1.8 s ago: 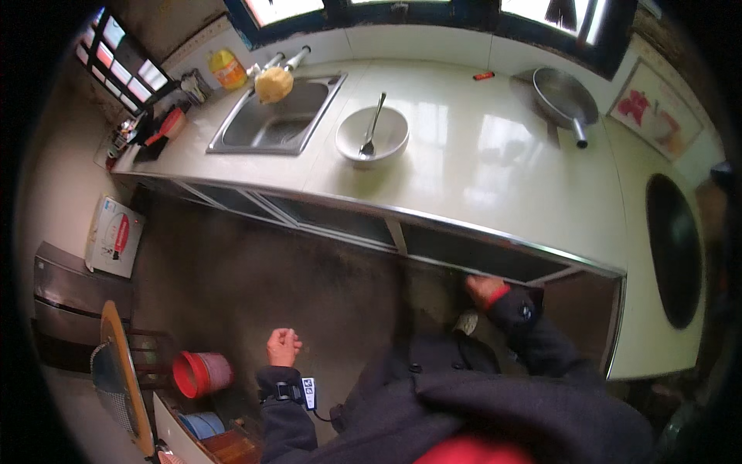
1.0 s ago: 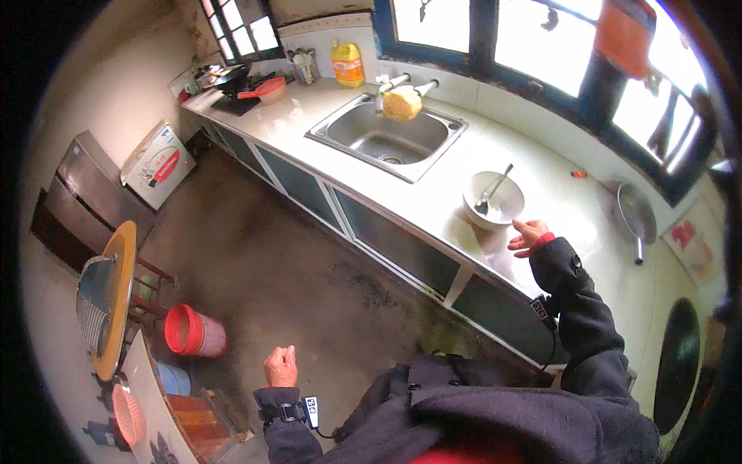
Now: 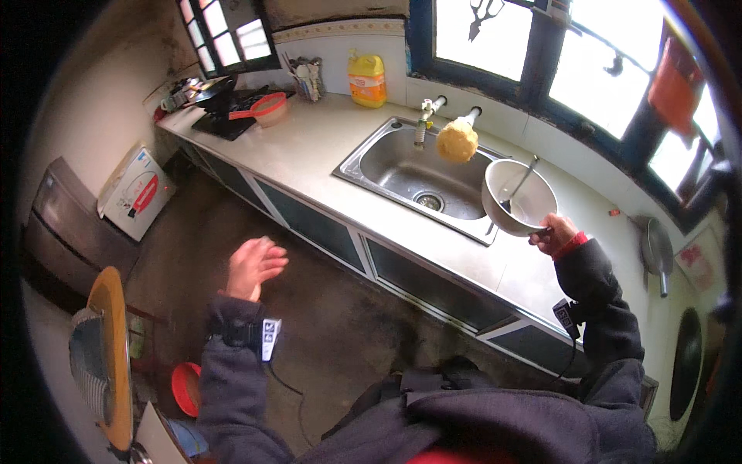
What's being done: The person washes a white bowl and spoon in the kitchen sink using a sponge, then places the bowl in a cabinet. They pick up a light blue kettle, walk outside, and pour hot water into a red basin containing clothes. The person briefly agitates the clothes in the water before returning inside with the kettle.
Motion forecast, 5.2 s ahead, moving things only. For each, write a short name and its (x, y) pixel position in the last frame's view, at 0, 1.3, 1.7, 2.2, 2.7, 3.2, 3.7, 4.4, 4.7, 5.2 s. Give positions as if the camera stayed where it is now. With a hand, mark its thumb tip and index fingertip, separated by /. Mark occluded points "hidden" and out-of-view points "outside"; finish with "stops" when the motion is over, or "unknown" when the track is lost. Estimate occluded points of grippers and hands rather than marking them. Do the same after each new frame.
white bowl: (518, 197) (394, 152) (396, 155) (406, 161) (419, 173) (420, 175) stops
metal spoon: (519, 184) (403, 146) (404, 148) (410, 156) (429, 165) (431, 172) (429, 168) (425, 163) (422, 162) (432, 169)
left hand: (265, 241)/(275, 245) (388, 157)/(398, 173) (389, 162)/(396, 176) (395, 167)/(402, 178) (405, 182)/(409, 189) (404, 186)/(411, 188) (402, 187)/(412, 190) (404, 185)/(406, 191) stops
right hand: (543, 223)/(534, 228) (461, 103)/(457, 96) (423, 111)/(439, 116) (417, 120)/(423, 114) (425, 203)/(429, 200) (431, 211)/(430, 206) (431, 210)/(428, 206) (436, 189)/(435, 187) (430, 185)/(427, 184) (440, 196)/(439, 190)

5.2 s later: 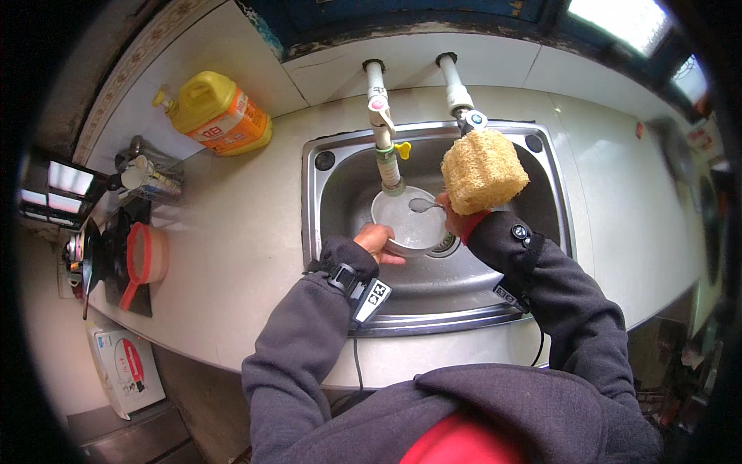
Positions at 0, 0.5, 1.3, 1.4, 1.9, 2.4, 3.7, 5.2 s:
metal spoon: (432, 205) (442, 209) (418, 234) (413, 234) (403, 231) hidden hidden (292, 208)
yellow loofah sponge: (483, 171) (483, 171) (483, 171) (483, 171) (475, 178) (411, 226) (412, 232) (415, 224)
left hand: (395, 235)/(396, 234) (387, 246)/(378, 237) (421, 228)/(429, 237) (418, 230)/(425, 238) (410, 235)/(412, 230) (410, 242)/(419, 236) (393, 227)/(394, 230) (285, 229)/(289, 231)
right hand: (447, 214)/(440, 206) (458, 212)/(450, 198) (436, 248)/(441, 239) (462, 242)/(472, 228) (474, 189)/(500, 142) (419, 232)/(416, 224) (409, 226)/(407, 215) (418, 225)/(417, 204)

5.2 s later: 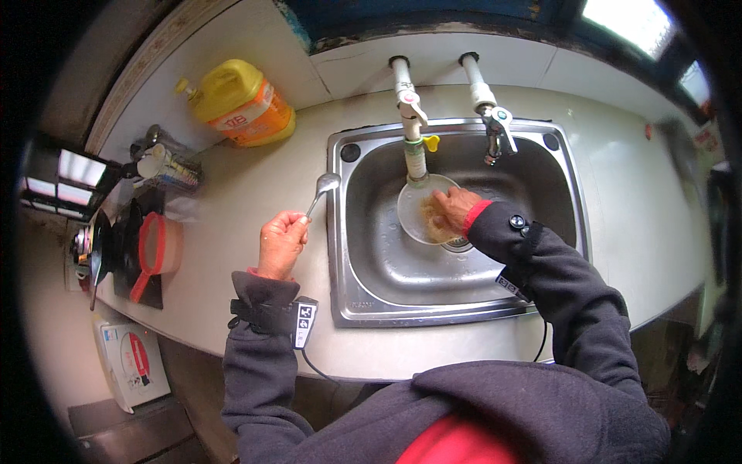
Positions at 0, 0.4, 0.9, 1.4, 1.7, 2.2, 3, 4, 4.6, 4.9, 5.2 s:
white bowl: (430, 209) (433, 209) (432, 202) (404, 204) (416, 213) (431, 213) (433, 210) (438, 219) (448, 196) (446, 198) (459, 189)
metal spoon: (317, 198) (297, 214) (302, 219) stops
yellow loofah sponge: (438, 218) (439, 216) (431, 208) hidden hidden hidden (437, 218) (455, 229) (496, 235) (502, 217) (507, 198)
left hand: (308, 219)/(312, 222) (298, 233)/(298, 230) (357, 246)/(356, 240) (415, 209)/(391, 215) (404, 209)/(386, 222) (410, 208)/(407, 209) (417, 206)/(420, 209) (421, 212)/(420, 213) (428, 221)/(429, 212) (421, 217)/(422, 212) (390, 189)/(388, 179)
right hand: (439, 221)/(438, 200) (444, 251)/(431, 229) (432, 228)/(430, 215) (408, 228)/(407, 222) (409, 247)/(405, 240) (426, 252)/(429, 242) (445, 246)/(441, 237) (459, 224)/(456, 218) (470, 198)/(472, 210) (474, 200)/(478, 201) (479, 189)/(486, 179)

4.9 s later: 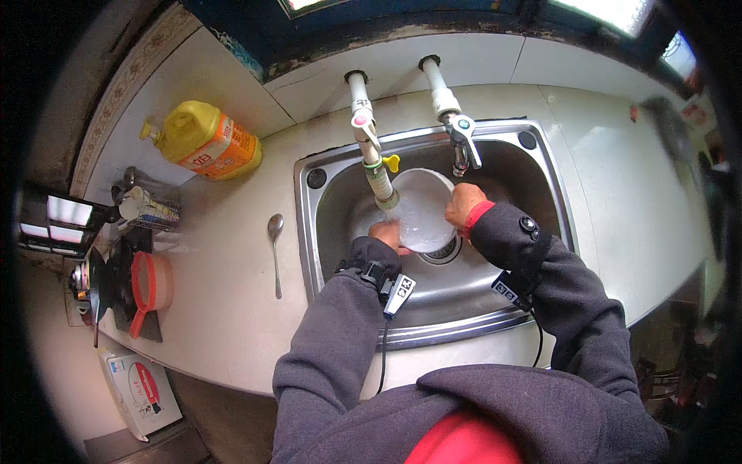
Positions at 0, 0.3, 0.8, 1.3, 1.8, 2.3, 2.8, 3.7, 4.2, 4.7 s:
white bowl: (422, 210) (433, 201) (456, 222) (499, 243) (490, 256) (499, 283) (495, 294) (434, 329) (483, 343) (575, 356)
metal spoon: (275, 252) (275, 252) (275, 252) (275, 252) (272, 241) (184, 251) (95, 253) hidden hidden hidden
yellow loofah sponge: (484, 222) (489, 200) stops
left hand: (401, 230)/(402, 225) (363, 208)/(361, 198) (372, 128)/(359, 122) (291, 248)/(266, 237) (288, 234)/(278, 235) (220, 231)/(217, 229) (110, 222)/(115, 218) (145, 181)/(144, 186) (138, 221)/(142, 227) (462, 294)/(457, 287)
right hand: (450, 210)/(456, 210) (455, 199)/(461, 186) (485, 221)/(490, 211) (542, 247)/(532, 251) (534, 268)/(518, 263) (537, 307)/(524, 301) (531, 322)/(520, 313) (466, 369)/(459, 356) (502, 383)/(490, 376) (578, 381)/(565, 381)

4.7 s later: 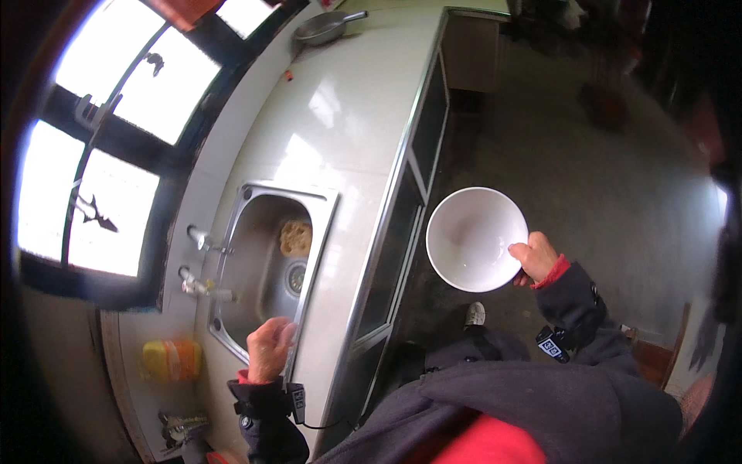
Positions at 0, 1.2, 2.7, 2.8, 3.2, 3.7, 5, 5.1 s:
white bowl: (477, 239) (586, 133) (565, 102) (563, 104) (565, 123) (549, 118) (465, 158) (464, 160)
sliding glass cabinet door: (430, 122) (416, 115) (446, 225) stops
left hand: (291, 328)/(289, 327) (380, 185)/(373, 183) (463, 175)/(456, 156) (467, 151)/(460, 129) (465, 67)/(453, 45) (481, 39)/(455, 24) (474, 40)/(432, 41) (473, 40)/(431, 41)
right hand: (514, 248)/(508, 263) (601, 173)/(594, 179) (582, 129)/(578, 140) (581, 129)/(578, 140) (574, 153)/(573, 164) (558, 153)/(558, 163) (472, 170)/(475, 176) (469, 170)/(472, 177)

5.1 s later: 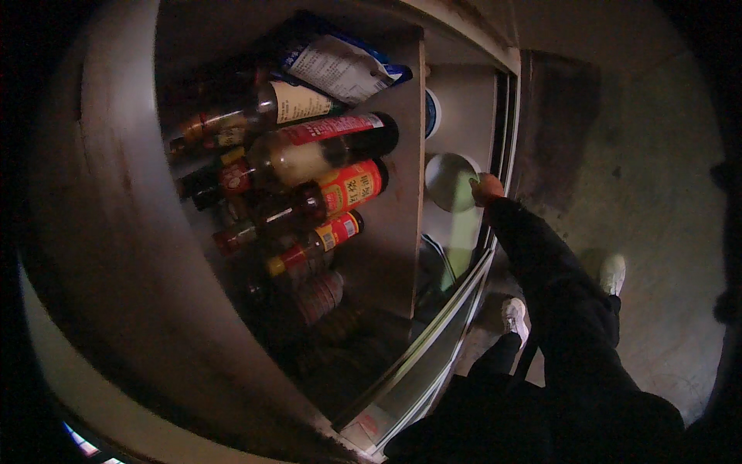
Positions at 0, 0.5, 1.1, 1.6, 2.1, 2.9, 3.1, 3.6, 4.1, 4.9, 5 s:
white bowl: (452, 182) (431, 202) (421, 206) (421, 206) hidden hidden hidden hidden hidden hidden hidden
sliding glass cabinet door: (427, 365) (427, 365) (427, 365) (427, 365) (427, 365) (427, 365) (429, 375) (422, 370) (425, 370) (426, 297) (426, 297)
left hand: (265, 454)/(230, 387) (266, 450)/(228, 382) (289, 428)/(229, 374) (325, 356)/(230, 319) (424, 424)/(410, 410) (593, 435)/(600, 427) (631, 427)/(638, 417) unknown
right hand: (468, 181)/(477, 181) (442, 218)/(445, 216) (497, 221)/(501, 218) (525, 327)/(550, 327) (493, 392)/(496, 386) (428, 297)/(424, 289) (428, 286)/(423, 279) (411, 283)/(407, 275) (413, 285)/(410, 277) (436, 249)/(433, 237) (440, 249)/(437, 237)

